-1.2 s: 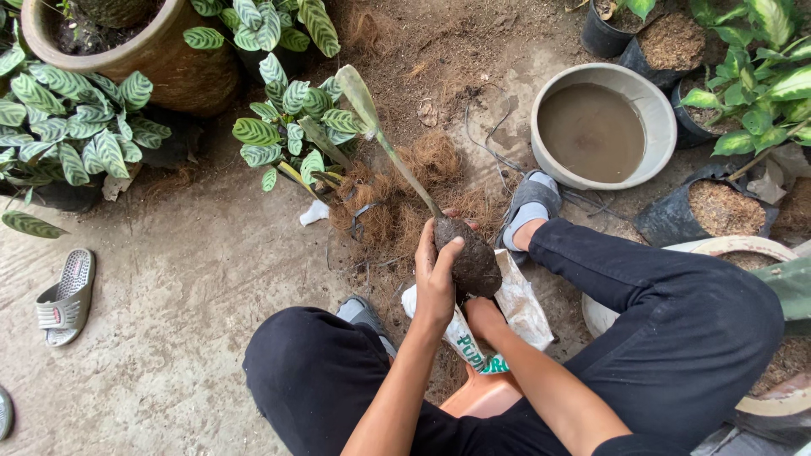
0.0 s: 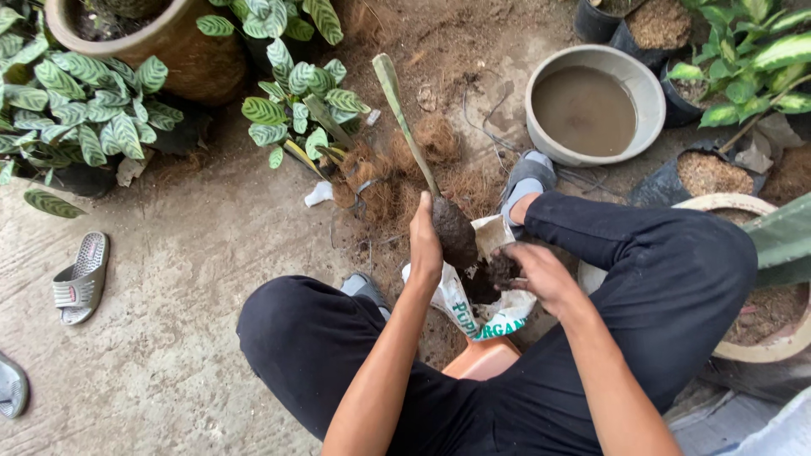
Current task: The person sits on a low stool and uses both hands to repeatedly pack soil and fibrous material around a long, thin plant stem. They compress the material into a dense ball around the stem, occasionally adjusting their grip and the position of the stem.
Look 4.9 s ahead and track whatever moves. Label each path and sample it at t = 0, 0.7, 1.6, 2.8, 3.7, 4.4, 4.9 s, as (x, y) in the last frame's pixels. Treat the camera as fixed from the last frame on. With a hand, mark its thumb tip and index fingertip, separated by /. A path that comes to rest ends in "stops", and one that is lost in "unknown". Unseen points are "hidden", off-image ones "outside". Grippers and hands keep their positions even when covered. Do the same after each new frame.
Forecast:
left hand: (423, 196)/(449, 204) (442, 200)/(459, 216) (465, 198)/(458, 194) (458, 197)/(462, 203) (446, 194)/(455, 201) (442, 194)/(455, 213) (447, 203)/(453, 215)
right hand: (512, 247)/(496, 253) (461, 246)/(462, 220) (480, 215)/(459, 210) (473, 211)/(450, 221) (474, 218)/(452, 220) (470, 221)/(452, 226) (472, 222)/(460, 228)

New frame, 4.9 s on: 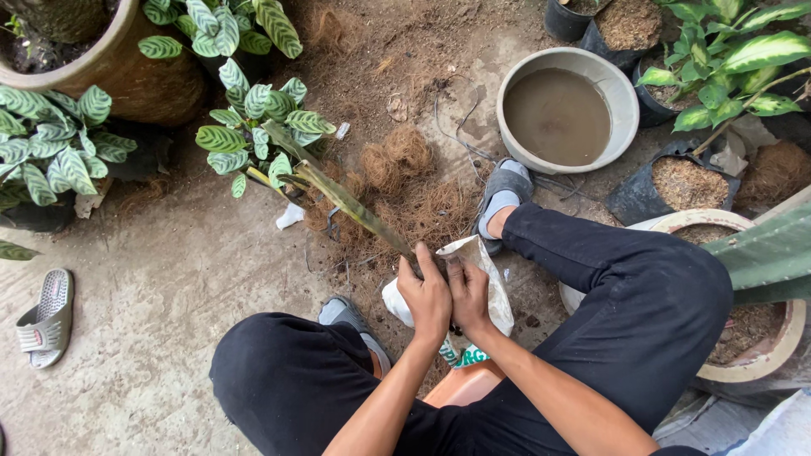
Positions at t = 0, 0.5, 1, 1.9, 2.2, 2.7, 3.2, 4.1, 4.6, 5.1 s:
plant stem with soil ball: (428, 266) (428, 253) (424, 250) (436, 266) (432, 272) (437, 270) (453, 272) (437, 266) (441, 269) (431, 273)
left hand: (422, 247)/(430, 256) (451, 239)/(432, 238) (427, 233)/(428, 234) (425, 220)/(436, 230) (441, 229)/(432, 243) (432, 236)/(442, 248) (441, 237)/(445, 241) (452, 247)/(447, 244) (444, 243)/(441, 250) (441, 242)/(436, 254)
right hand: (450, 261)/(440, 264) (456, 250)/(428, 250) (457, 248)/(434, 248) (464, 248)/(419, 258) (451, 260)/(425, 269) (457, 256)/(432, 256) (467, 257)/(437, 255) (470, 255)/(443, 253) (468, 253)/(438, 259) (455, 260)/(431, 270)

